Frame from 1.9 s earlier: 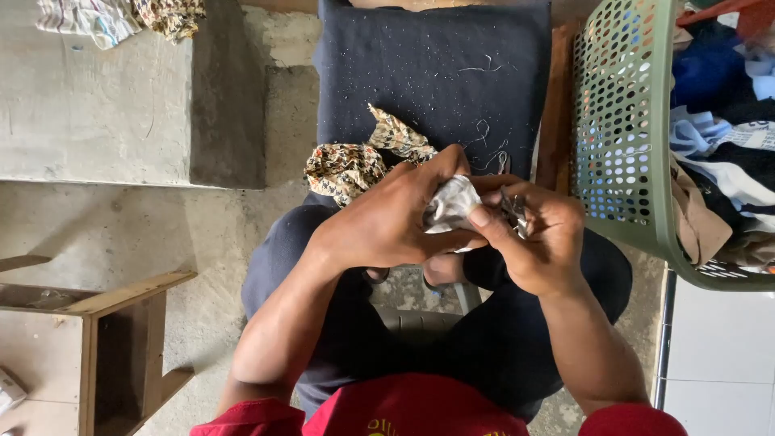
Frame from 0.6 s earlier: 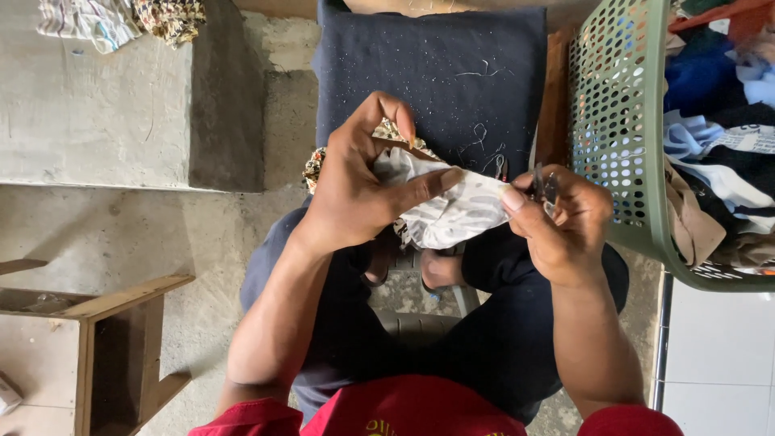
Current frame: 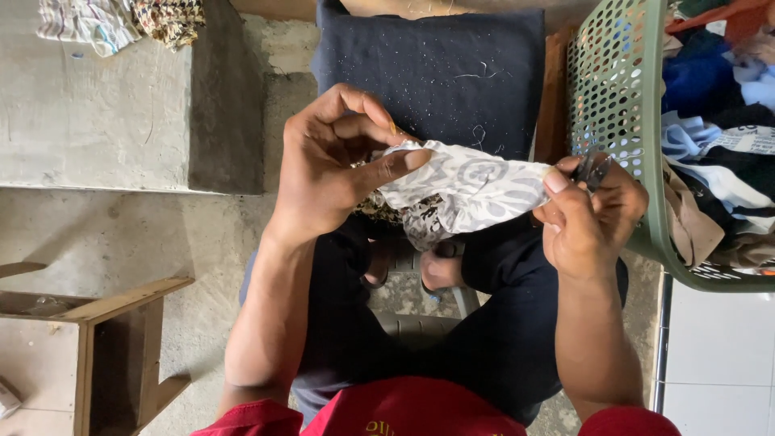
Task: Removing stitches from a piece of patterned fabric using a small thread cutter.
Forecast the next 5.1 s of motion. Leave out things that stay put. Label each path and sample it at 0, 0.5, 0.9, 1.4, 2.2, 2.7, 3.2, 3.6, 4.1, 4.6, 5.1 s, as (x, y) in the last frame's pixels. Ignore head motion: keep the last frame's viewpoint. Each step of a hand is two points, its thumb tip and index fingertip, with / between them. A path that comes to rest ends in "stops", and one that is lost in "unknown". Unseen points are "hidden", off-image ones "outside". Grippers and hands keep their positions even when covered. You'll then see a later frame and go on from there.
white and grey patterned fabric: (458, 191) (470, 192) (457, 187) (450, 184) (433, 187) (426, 188) (418, 180) stops
black metal thread cutter: (590, 170) (595, 166) (586, 170) (595, 168) (547, 203) (532, 214) (500, 211) (486, 206) stops
left hand: (421, 159)/(390, 130) (434, 175)/(416, 175) (419, 142)/(391, 148) (409, 130)/(416, 133) (463, 203)/(400, 138) (474, 192)/(413, 139) (466, 194)/(397, 141) (464, 202)/(399, 143) (461, 212)/(402, 153) stops
right hand: (550, 177)/(554, 183) (556, 169)/(560, 180) (549, 172)/(553, 178) (556, 168)/(559, 180) (511, 203)/(517, 207) (496, 212)/(503, 212) (517, 204)/(473, 189) (496, 212)/(489, 204) (493, 220)/(486, 217) (493, 219)/(480, 206) (493, 217)/(485, 210)

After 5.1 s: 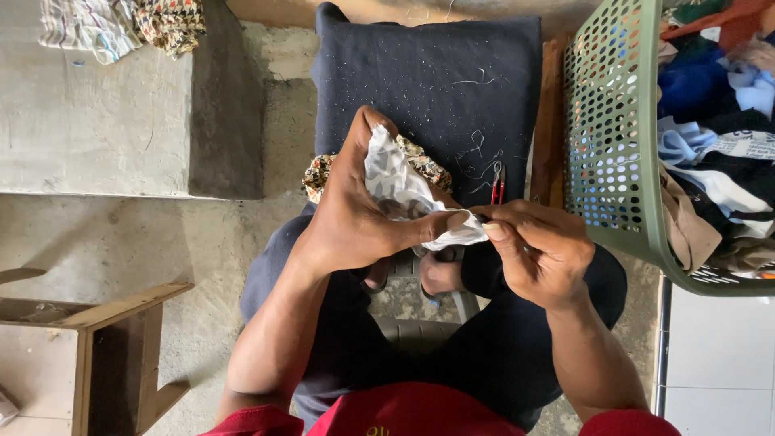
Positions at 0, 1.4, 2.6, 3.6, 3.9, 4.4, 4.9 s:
left hand: (459, 215)/(398, 160) (460, 214)/(392, 164) (462, 223)/(403, 169) (461, 226)/(414, 172) (463, 226)/(412, 174) (460, 219)/(408, 176) (469, 212)/(402, 174)

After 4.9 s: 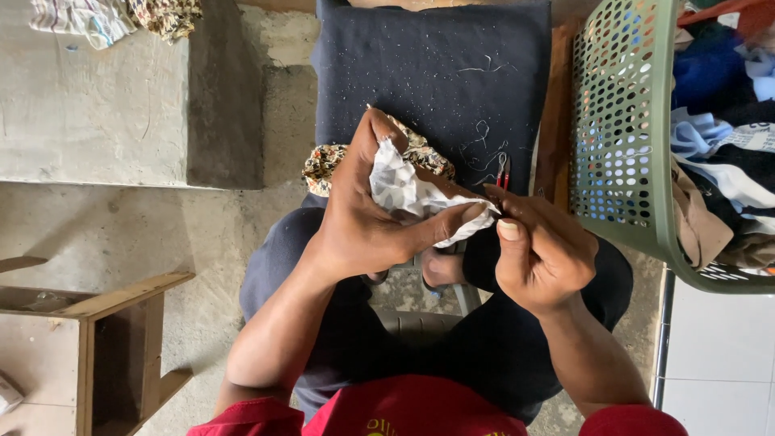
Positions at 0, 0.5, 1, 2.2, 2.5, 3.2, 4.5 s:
white and grey patterned fabric: (418, 196) (420, 196) (420, 198) (462, 209) (469, 201) (427, 218) (449, 213)
black metal thread cutter: (499, 214) (500, 211) (502, 207) (572, 219) (598, 208) (546, 201) (524, 197)
left hand: (476, 210)/(406, 169) (474, 208)/(407, 168) (475, 213)/(409, 170) (441, 195)/(396, 167) (450, 179)/(442, 161) (453, 184)/(457, 172) (467, 219)/(456, 210)
right hand: (509, 218)/(498, 203) (504, 219)/(506, 213) (519, 214)/(505, 193) (529, 197)/(542, 209) (556, 187)/(561, 192) (499, 198)/(508, 180) (484, 195)/(489, 200)

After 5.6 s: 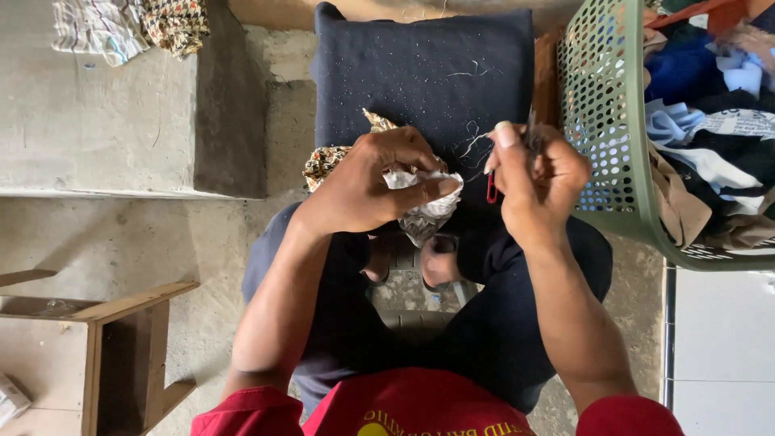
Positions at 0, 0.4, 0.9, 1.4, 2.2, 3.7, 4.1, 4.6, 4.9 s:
white and grey patterned fabric: (426, 203) (433, 189) (440, 178) (450, 178) (451, 181) (457, 182) (460, 184) (455, 178) (453, 178)
black metal thread cutter: (533, 143) (587, 121) (486, 166) stops
left hand: (449, 188)/(448, 185) (452, 159)/(446, 164) (450, 147)/(451, 150) (460, 154)/(465, 150) (463, 161)/(466, 157) (471, 165)/(471, 163) (471, 172)/(475, 164) (466, 161)/(469, 162) (464, 162)/(469, 157)
right hand: (501, 131)/(491, 146) (558, 110)/(559, 107) (500, 170)/(500, 201) (496, 172)/(484, 154) (497, 173)/(485, 167) (504, 172)/(488, 163) (501, 175)/(484, 162) (506, 170)/(481, 173) (499, 175)/(485, 192)

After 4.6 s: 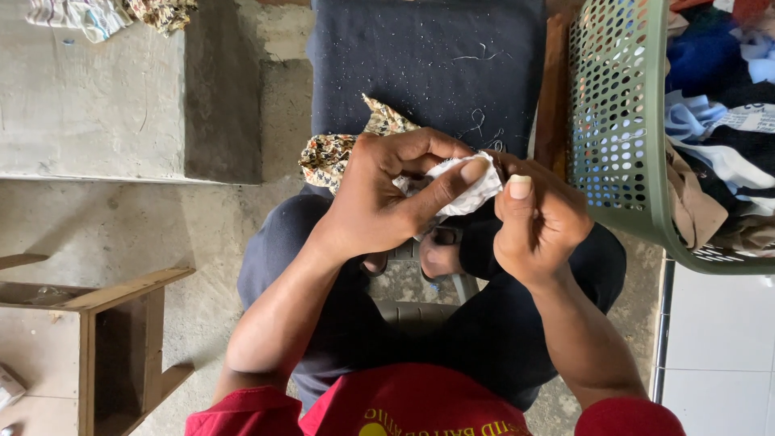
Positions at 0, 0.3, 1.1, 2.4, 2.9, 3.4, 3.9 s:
white and grey patterned fabric: (465, 189) (463, 189) (466, 188) (465, 186) (455, 188) (432, 207) (436, 184)
black metal thread cutter: (503, 173) (502, 176) (502, 175) (518, 168) (519, 193) (492, 187) (538, 160)
left hand: (478, 172)/(480, 171) (476, 173)/(481, 166) (477, 173)/(482, 166) (476, 171)/(481, 171) (470, 166)/(478, 163) (455, 182)/(459, 178) (418, 202)/(410, 191)
right hand: (520, 178)/(491, 177) (512, 184)/(494, 198) (512, 182)/(496, 177) (539, 171)/(504, 150) (479, 181)/(484, 188) (458, 181)/(461, 190) (503, 147)/(504, 165)

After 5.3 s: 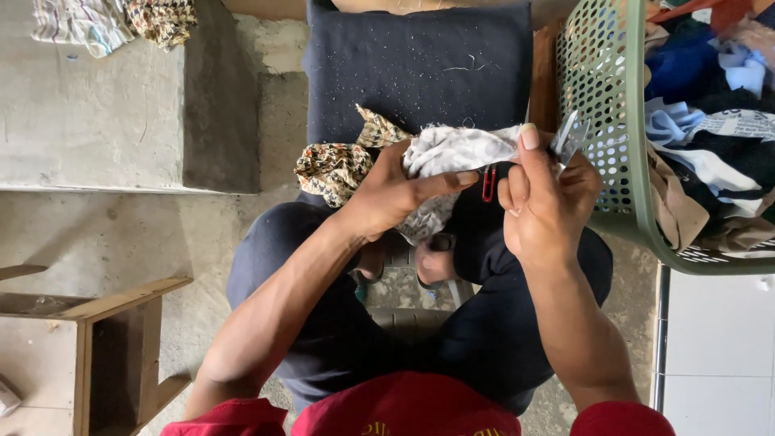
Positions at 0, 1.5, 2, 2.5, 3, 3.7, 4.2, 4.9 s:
white and grey patterned fabric: (446, 160) (423, 148) (413, 157) (409, 163) stops
black metal thread cutter: (566, 142) (529, 156) (536, 155) (484, 174) (500, 173) (496, 185) (509, 180) (502, 186)
left hand: (483, 175)/(460, 163) (465, 175)/(445, 125) (454, 194)/(441, 110) (448, 198)/(442, 120) (436, 190)/(425, 180) (445, 208)/(439, 143) (436, 213)/(434, 140) (444, 206)/(441, 126)
right hand: (524, 135)/(516, 149) (497, 153)/(489, 149) (506, 150)/(498, 163) (460, 196)/(446, 175) (453, 189)/(466, 193) (451, 196)/(464, 186) (462, 189)/(474, 182) (465, 189)/(463, 195)

